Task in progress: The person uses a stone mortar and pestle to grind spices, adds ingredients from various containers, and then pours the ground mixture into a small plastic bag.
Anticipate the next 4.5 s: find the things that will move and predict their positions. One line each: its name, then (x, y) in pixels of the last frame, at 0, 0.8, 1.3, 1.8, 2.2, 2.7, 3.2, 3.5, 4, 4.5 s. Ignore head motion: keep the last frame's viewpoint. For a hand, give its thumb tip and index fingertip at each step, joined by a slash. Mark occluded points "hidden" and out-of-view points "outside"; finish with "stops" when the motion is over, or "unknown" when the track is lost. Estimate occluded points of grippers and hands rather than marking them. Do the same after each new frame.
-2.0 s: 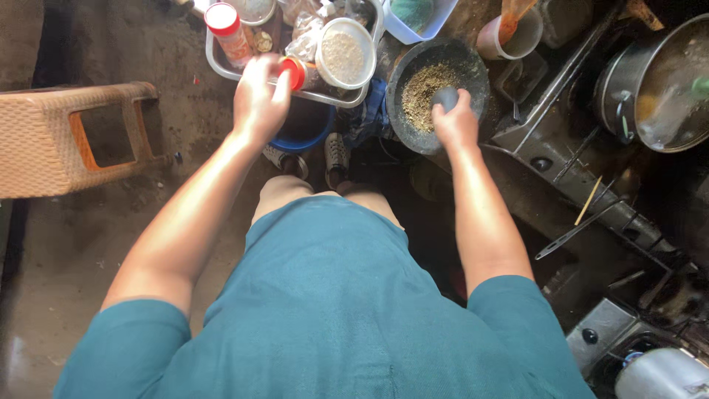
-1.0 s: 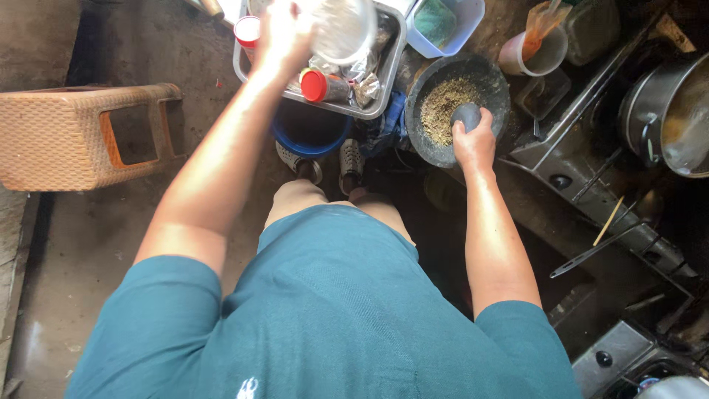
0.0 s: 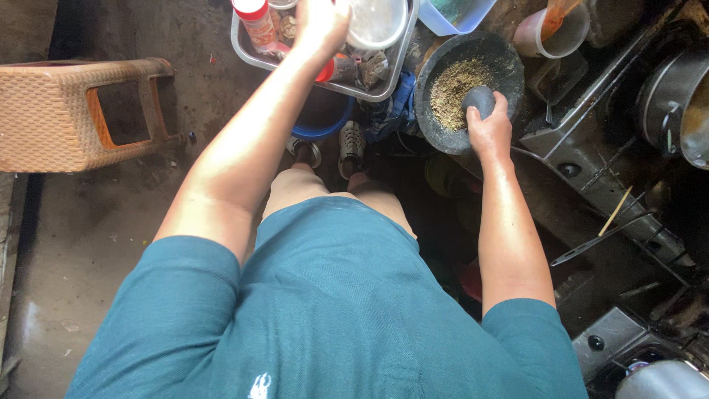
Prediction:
dark stone pestle: (480, 104) (475, 110) (461, 121) stops
red-lidded jar of dark spice: (333, 69) (319, 48) (251, 44) (220, 86) (219, 89) (225, 95) (230, 98) (232, 97) (231, 97) (239, 79)
round clear lidded tub of pale seeds: (374, 19) (376, 17) (376, 17) (376, 17) (376, 17) (376, 17) (376, 17) (363, 24) outside (350, 37)
knotted plastic bag of pale nuts: (334, 26) (334, 26) (334, 26) (334, 26) (330, 20) (317, 2) (311, 2) (296, 18) stops
left hand: outside/(341, 4) (314, 63)/(299, 28) (248, 60)/(221, 16) (221, 101)/(188, 66) (222, 103)/(190, 72) (229, 112)/(202, 80) (234, 114)/(206, 82) (235, 114)/(207, 82) (234, 112)/(207, 81) (245, 96)/(218, 61)
right hand: (472, 108)/(498, 90) (459, 125)/(496, 93) (391, 103)/(397, 79) (350, 41)/(349, 35) (356, 36)/(354, 25) outside outside (343, 42)/outside (382, 4)/outside (339, 58)/outside

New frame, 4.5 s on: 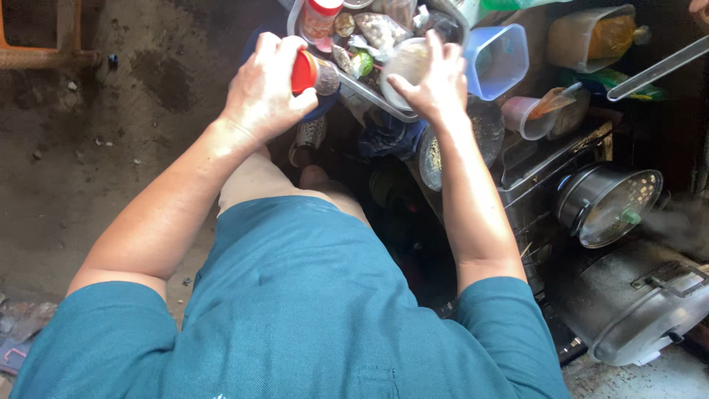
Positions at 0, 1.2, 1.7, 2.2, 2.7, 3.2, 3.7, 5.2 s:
red-lidded jar of dark spice: (314, 74) (348, 48) (342, 56) (331, 53) (339, 53) stops
small clear plastic bag: hidden (415, 21) (472, 57) (465, 138) (457, 160) (424, 191) (406, 199) (452, 199)
left hand: (310, 93)/(301, 46) (345, 76)/(350, 20) (342, 80)/(337, 33) (338, 74)/(315, 35) (418, 147)/(420, 116) (428, 186)/(419, 174) (412, 183)/(407, 166) (442, 190)/(445, 180)
right hand: (391, 85)/(434, 34) (417, 17)/(419, 8) (490, 49)/(486, 53) (490, 127)/(485, 129) (457, 162)/(468, 158) (423, 195)/(433, 191) (416, 200)/(422, 196) (470, 202)/(471, 203)

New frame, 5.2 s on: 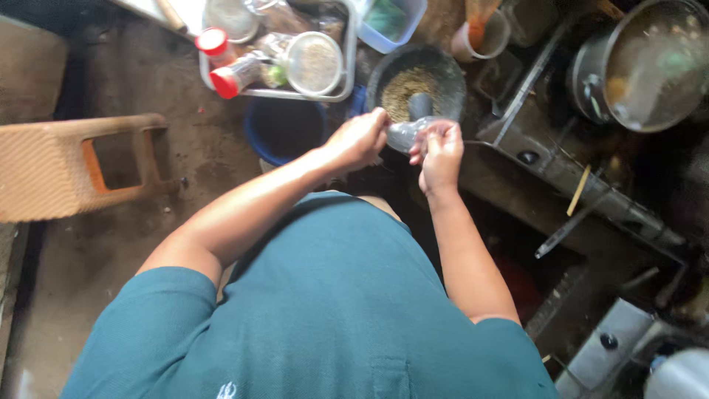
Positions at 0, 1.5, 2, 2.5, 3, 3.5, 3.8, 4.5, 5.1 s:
small clear plastic bag: (408, 134) (444, 99) (454, 94) (447, 98) (447, 95) (451, 96) (452, 99) (453, 94) (453, 92)
left hand: (385, 130)/(385, 121) (422, 103)/(425, 99) (429, 104)/(429, 102) (416, 97)/(423, 95) (411, 102)/(418, 93) (429, 108)/(422, 100) (423, 103)/(417, 100) (422, 99)/(421, 95) (428, 108)/(417, 89)
right hand: (432, 128)/(432, 127) (460, 88)/(464, 91) (450, 99)/(469, 90) (453, 103)/(461, 108) (457, 97)/(465, 101) (454, 94)/(457, 108) (459, 92)/(460, 106) (462, 95)/(467, 96) (461, 87)/(470, 100)

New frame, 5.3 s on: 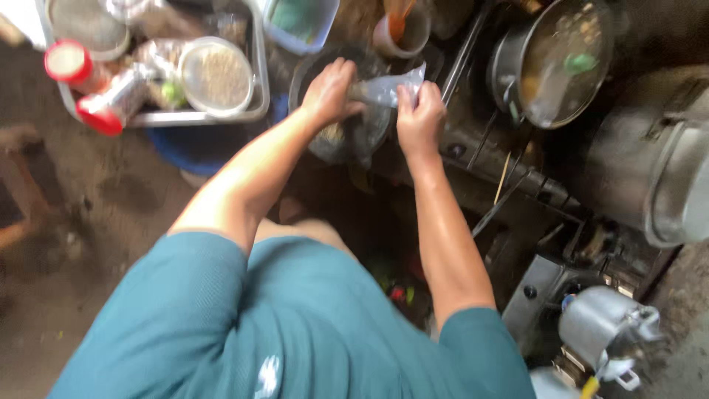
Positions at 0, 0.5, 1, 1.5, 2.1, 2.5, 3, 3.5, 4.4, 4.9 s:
dark stone pestle: (359, 141) (354, 132) (350, 124) (365, 110) (360, 124) (352, 125) (362, 116) (365, 108) (350, 116) (377, 93)
small clear plastic bag: (389, 89) (382, 131) (206, 176) (185, 212) (177, 221) (174, 220) (164, 226) (164, 228) (164, 235) (159, 234)
left hand: (364, 111)/(357, 82) (352, 114)/(358, 128) (209, 164)/(216, 158) (185, 203)/(191, 199) (174, 209)/(182, 208) (172, 204)/(180, 205) (160, 213)/(168, 212) (159, 216)/(168, 215) (161, 223)/(170, 222) (156, 220)/(164, 220)
right hand: (400, 89)/(415, 101) (391, 139)/(398, 143) (349, 146)/(365, 113) (372, 115)/(381, 92) (356, 139)/(373, 104) (349, 131)/(362, 97) (360, 133)/(377, 101) (359, 112)/(374, 87) (347, 125)/(364, 97) (374, 106)/(381, 89)

